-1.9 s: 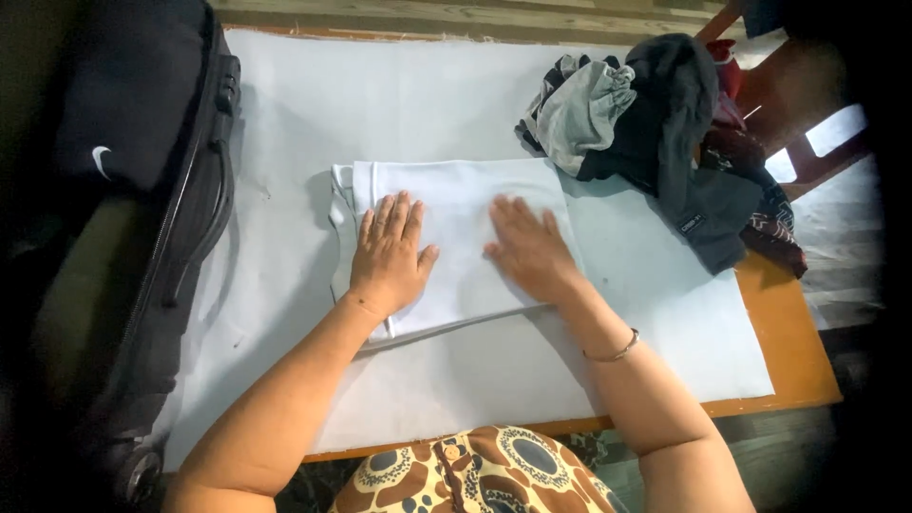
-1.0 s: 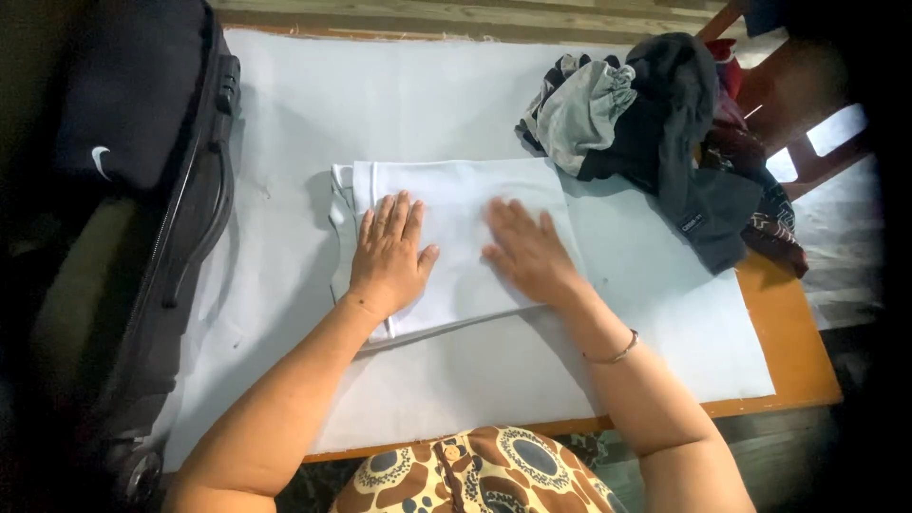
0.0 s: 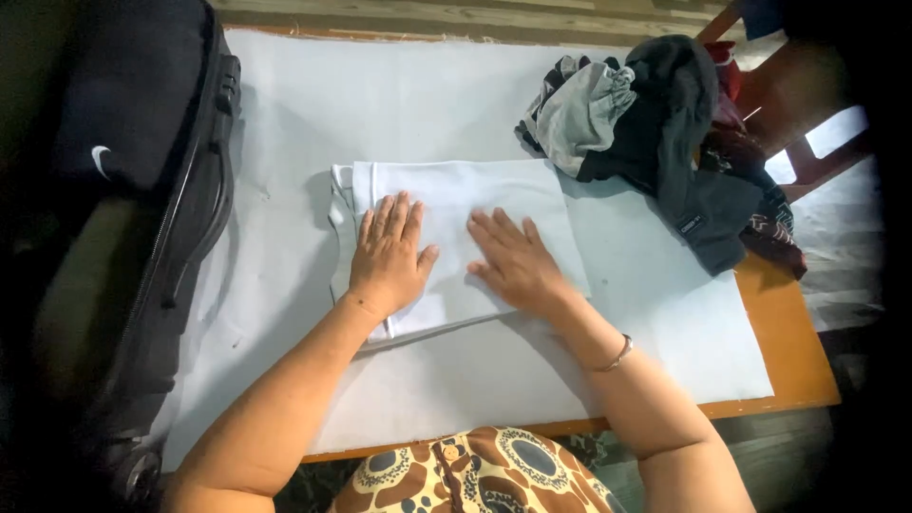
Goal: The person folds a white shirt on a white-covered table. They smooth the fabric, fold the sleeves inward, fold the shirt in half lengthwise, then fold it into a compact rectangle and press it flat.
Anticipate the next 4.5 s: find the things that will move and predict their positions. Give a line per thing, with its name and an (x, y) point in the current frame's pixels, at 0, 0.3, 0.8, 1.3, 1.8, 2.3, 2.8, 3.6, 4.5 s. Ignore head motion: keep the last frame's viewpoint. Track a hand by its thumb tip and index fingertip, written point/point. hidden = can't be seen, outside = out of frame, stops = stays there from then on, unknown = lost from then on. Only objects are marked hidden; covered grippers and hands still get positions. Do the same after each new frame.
right hand: (479, 262)/(477, 221) (497, 239)/(508, 199) (496, 240)/(507, 200) (493, 243)/(503, 201) (489, 246)/(496, 205) (486, 249)/(493, 207) (483, 253)/(489, 210) (493, 239)/(503, 202) (487, 246)/(492, 207)

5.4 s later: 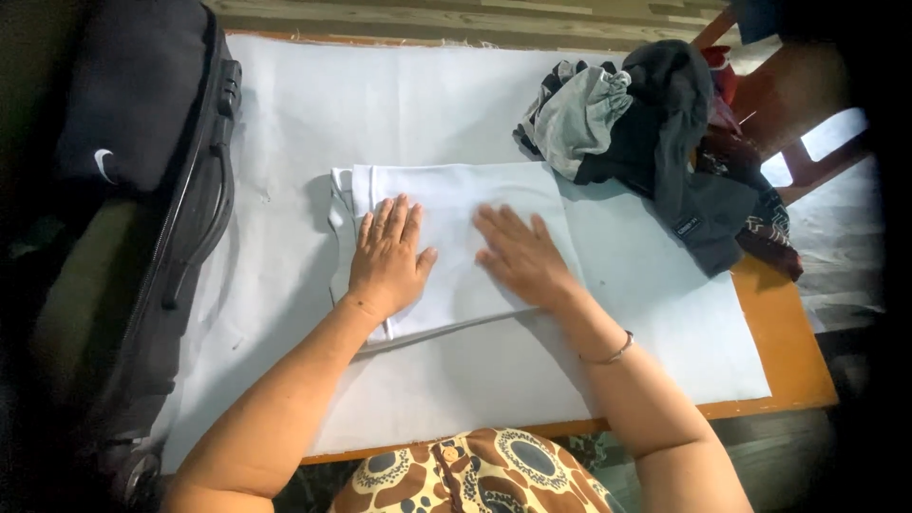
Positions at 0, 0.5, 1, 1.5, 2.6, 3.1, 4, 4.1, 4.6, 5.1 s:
right hand: (482, 258)/(483, 217) (488, 254)/(487, 215) (495, 243)/(494, 206) (498, 241)/(501, 204) (493, 251)/(493, 213) (491, 256)/(493, 215) (498, 245)/(506, 205) (487, 256)/(489, 216) (479, 267)/(473, 230) (476, 266)/(471, 229)

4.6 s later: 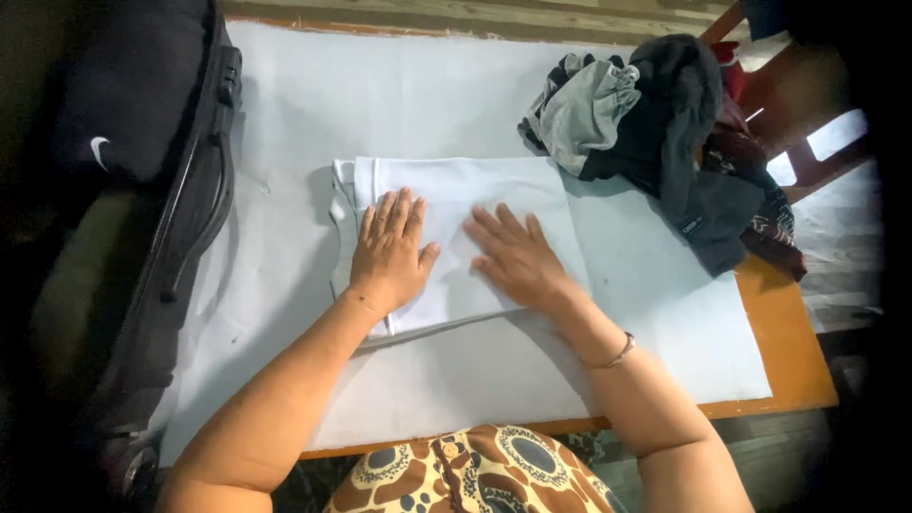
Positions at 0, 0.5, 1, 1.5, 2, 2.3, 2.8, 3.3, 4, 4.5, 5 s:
right hand: (481, 258)/(475, 221) (478, 258)/(472, 221) (479, 258)/(473, 222) (482, 253)/(476, 217) (485, 250)/(481, 214) (477, 258)/(470, 222) (467, 275)/(464, 230) (463, 281)/(457, 244) (501, 240)/(512, 206) stops

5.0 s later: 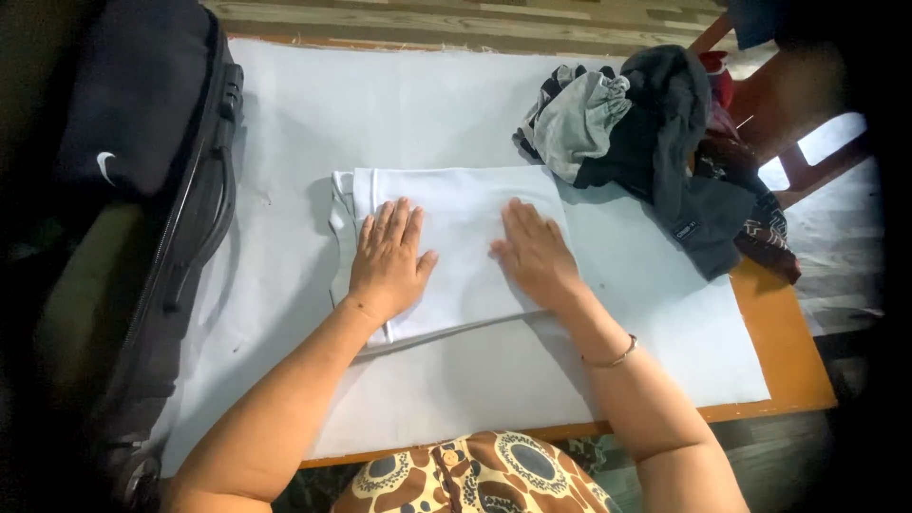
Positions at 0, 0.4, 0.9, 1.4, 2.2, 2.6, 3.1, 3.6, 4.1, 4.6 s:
right hand: (494, 249)/(503, 212) (491, 249)/(497, 212) (493, 248)/(498, 211) (491, 250)/(491, 215) (481, 258)/(480, 220) (473, 271)/(466, 234) (483, 258)/(480, 221) (486, 254)/(484, 217) (488, 248)/(488, 213) (492, 248)/(491, 211)

